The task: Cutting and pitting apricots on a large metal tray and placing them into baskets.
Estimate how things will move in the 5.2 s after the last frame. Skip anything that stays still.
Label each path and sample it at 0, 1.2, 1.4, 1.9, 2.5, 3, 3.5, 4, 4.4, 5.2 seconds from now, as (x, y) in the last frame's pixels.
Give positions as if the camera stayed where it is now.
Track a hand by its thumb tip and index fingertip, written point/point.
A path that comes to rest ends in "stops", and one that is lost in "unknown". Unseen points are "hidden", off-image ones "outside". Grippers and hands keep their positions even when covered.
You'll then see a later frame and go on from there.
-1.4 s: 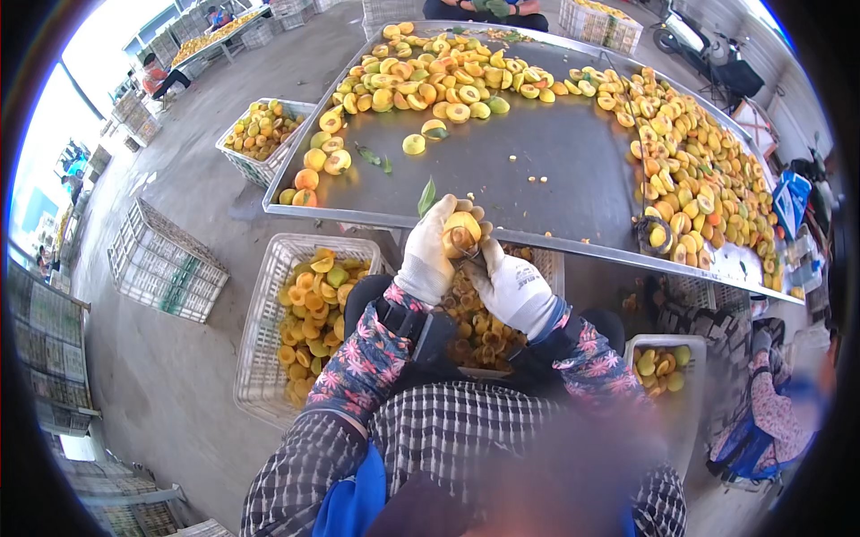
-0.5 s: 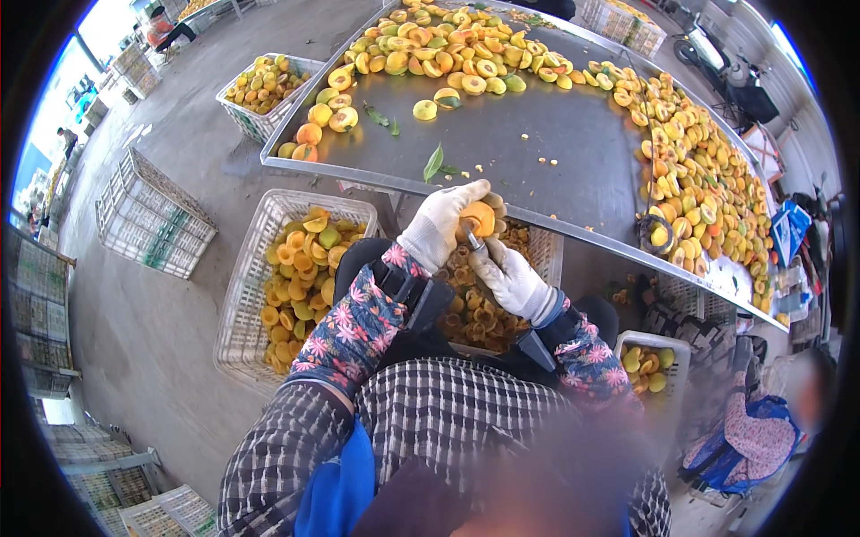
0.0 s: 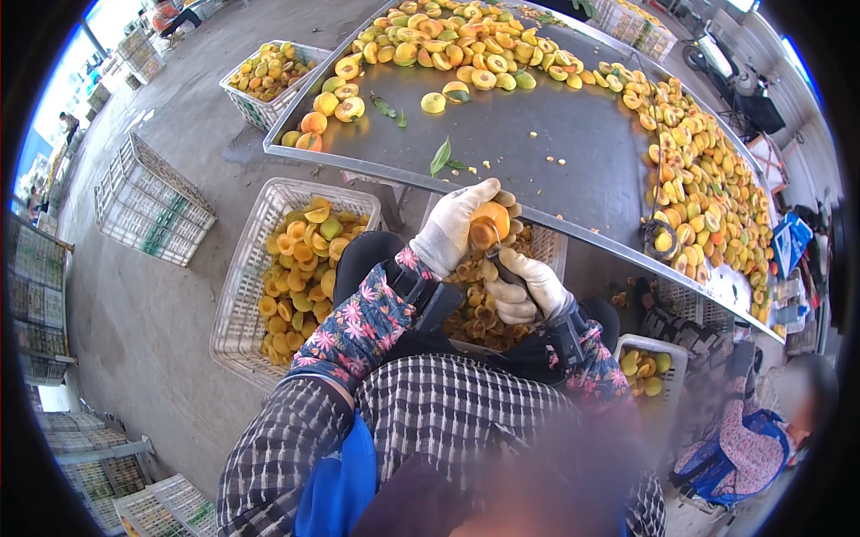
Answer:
metal pitting knife: (494, 258) (575, 170) (573, 163) (570, 166) (508, 176) (509, 202) (502, 239) (497, 237) (492, 247) (475, 248)
yellow apricot half: (349, 109) (349, 109) (349, 109) (360, 129) (437, 157) (482, 217) (485, 216) (486, 218) (483, 224) (477, 222)
left hand: (491, 181)/(505, 201) (391, 202)/(382, 194) (328, 147)/(326, 132) (364, 136)/(355, 125) (420, 154)/(434, 132) (455, 177)/(484, 187) (459, 172)/(492, 188) (459, 177)/(492, 192) (474, 181)/(496, 205) (466, 182)/(486, 209)
right hand: (511, 249)/(496, 278) (571, 178)/(560, 179) (565, 174)/(556, 176) (563, 176)/(555, 178) (503, 203)/(503, 192) (498, 224)/(510, 200) (496, 262)/(492, 255) (496, 260)/(508, 241) (493, 267)/(501, 251) (476, 265)/(482, 261)

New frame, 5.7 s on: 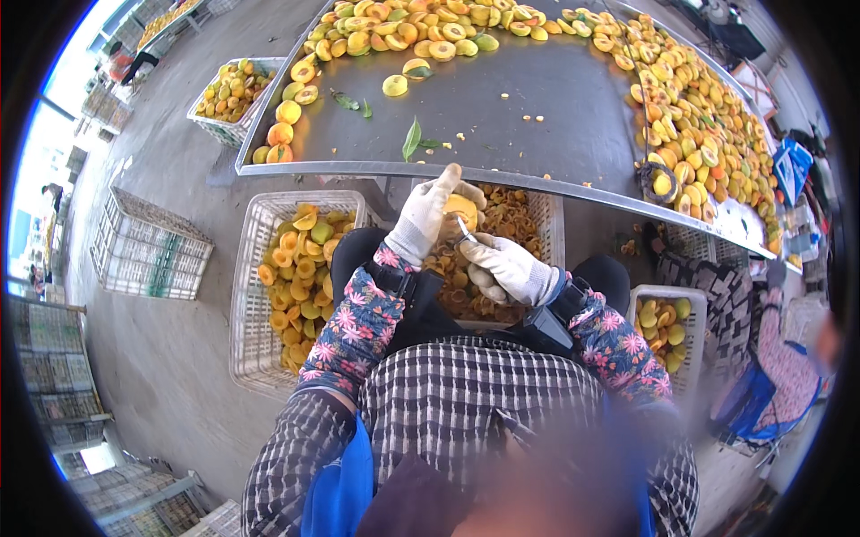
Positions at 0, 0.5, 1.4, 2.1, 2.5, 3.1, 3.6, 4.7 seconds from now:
metal pitting knife: (466, 232) (465, 235) (468, 230) (485, 238) (501, 257) (538, 135) (530, 133) (464, 193)
yellow apricot half: (460, 213) (467, 218) (467, 217) (429, 203) (318, 242) hidden hidden hidden
yellow apricot half: (395, 86) (395, 86) (395, 86) (395, 86) (395, 86) (395, 86) (405, 101) (451, 181)
left hand: (456, 171)/(476, 201) (465, 189)/(474, 200) (464, 179)/(476, 196) (389, 166)/(425, 172) (304, 218)/(310, 209) (376, 90)/(370, 82) (411, 88)/(417, 83) (420, 133)/(454, 146)
right hand: (463, 247)/(460, 255) (472, 239)/(465, 266) (467, 249)/(475, 243) (495, 248)/(486, 251) (512, 270)/(507, 244) (529, 149)/(534, 136) (524, 153)/(525, 134) (485, 223)/(491, 194)

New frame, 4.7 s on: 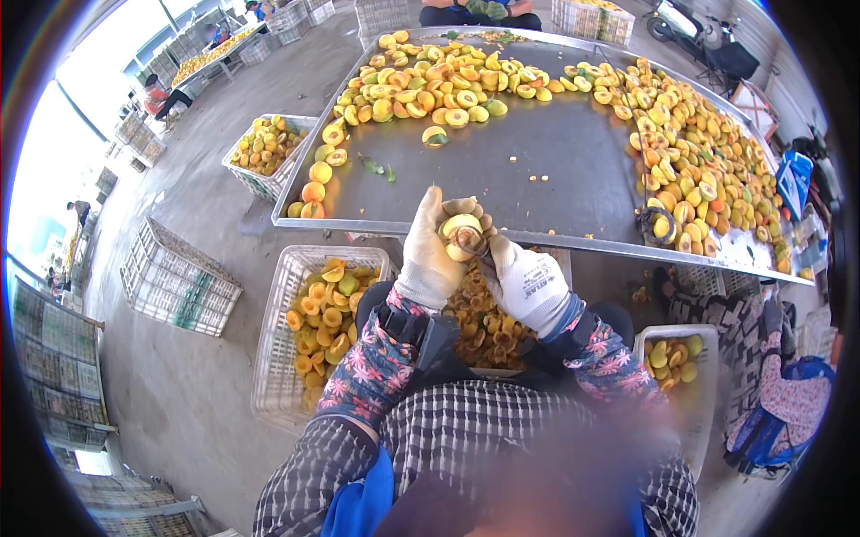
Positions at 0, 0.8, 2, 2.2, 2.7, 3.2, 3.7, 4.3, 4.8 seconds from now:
metal pitting knife: (473, 246) (473, 260) (474, 281) (478, 282) (484, 274) (530, 216) (563, 190) (570, 185) (566, 182)
yellow apricot half: (461, 235) (462, 242) (464, 265) (463, 270) (471, 253) hidden hidden hidden hidden
left hand: (434, 194)/(463, 205) (427, 200)/(466, 222) (460, 219)/(470, 260) (463, 219)/(472, 259) (480, 217)/(489, 241) (433, 243)/(440, 257) (348, 303)/(343, 309) (358, 358)/(355, 354) (414, 394)/(425, 380)
right hand: (492, 272)/(496, 246) (482, 285)/(484, 237) (476, 300)/(475, 307) (482, 293)/(480, 306) (483, 291)/(484, 299) (527, 238)/(531, 238) (551, 204)/(552, 200) (560, 199)/(557, 194) (556, 195)/(553, 190)

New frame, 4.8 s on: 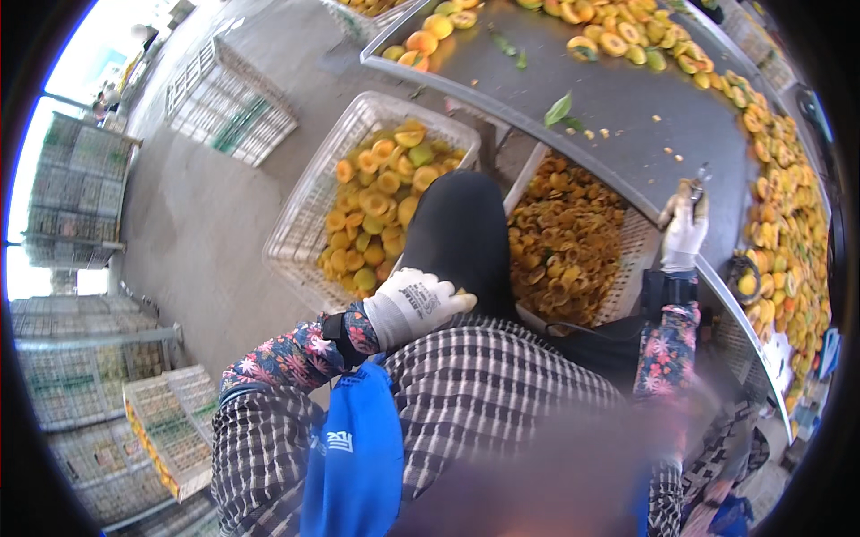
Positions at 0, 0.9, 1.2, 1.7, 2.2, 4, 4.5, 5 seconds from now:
metal pitting knife: (700, 181) (690, 195) hidden hidden hidden (675, 207) (666, 206) (691, 196)
bunch of apricot halves: hidden outside outside outside outside (599, 104) stops
yellow-green apricot half: hidden (651, 68) (651, 68) (651, 68) (651, 68) (651, 68) (669, 109) (644, 123)
left hand: (448, 314)/(466, 303) (509, 34)/(503, 19) (484, 14)/(449, 5) (521, 2)/outside outside (628, 86)/(618, 84) (688, 129)/(674, 117) (664, 171)/(672, 155)
right hand: (685, 187)/(682, 179) (675, 200)/(674, 193) (678, 215)/(677, 210) (680, 212)/(675, 211) (674, 228)/(676, 230) (661, 210)/(662, 206) (653, 212)/(662, 204) (675, 200)/(675, 194)

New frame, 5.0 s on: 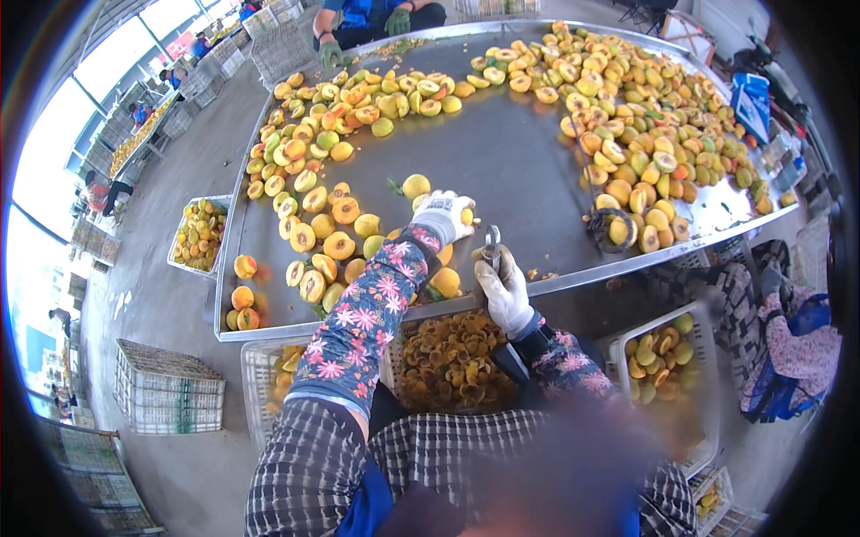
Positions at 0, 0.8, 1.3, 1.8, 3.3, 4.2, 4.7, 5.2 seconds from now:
metal pitting knife: (492, 248) (319, 471) hidden hidden (437, 352) (436, 363) (430, 365) (432, 372)
yellow apricot half: hidden hidden (424, 459) (404, 351) (431, 335) (426, 342) (428, 346) (427, 349)
left hand: (474, 230)/(472, 207) (257, 387)/(260, 369) outside (636, 308)/(670, 256) (397, 329)/(423, 323) (389, 327)/(423, 332) (412, 325)/(435, 341) (419, 328)/(434, 348)
right hand: (479, 270)/(478, 261) (354, 490)/(277, 449) outside/(355, 492) (434, 519)/(382, 472) (444, 369)/(453, 348) (437, 376)/(447, 359) (432, 383)/(429, 372) (425, 386)/(431, 369)

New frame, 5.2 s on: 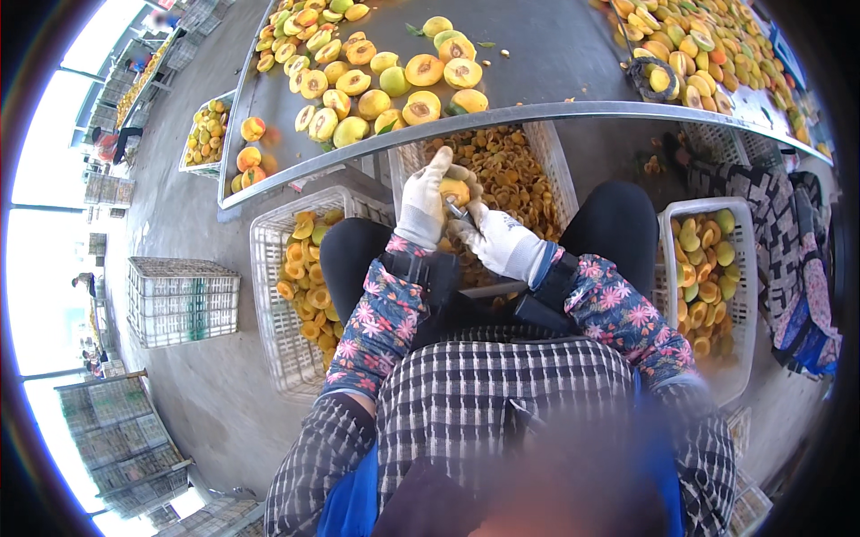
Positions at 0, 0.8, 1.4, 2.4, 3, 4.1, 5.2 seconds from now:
metal pitting knife: (458, 211) (495, 205) (489, 198) (484, 169) (473, 179) (466, 186) (472, 193)
yellow apricot half: (453, 192) (326, 180) hidden hidden hidden hidden hidden
yellow apricot half: (422, 109) (422, 109) (430, 100) (466, 155) (461, 168) (458, 174) (458, 180)
left hand: (444, 150)/(461, 177) (321, 155)/(333, 159) (442, 109)/(419, 95) (436, 130)/(458, 125) (425, 140)/(460, 138) (418, 139)/(461, 150) (419, 135)/(468, 155)
right hand: (450, 225)/(457, 209) (502, 222)/(507, 205) (493, 215)/(504, 205) (488, 194)/(498, 177) (483, 205)/(492, 184) (477, 215)/(488, 194) (471, 214)/(471, 204)

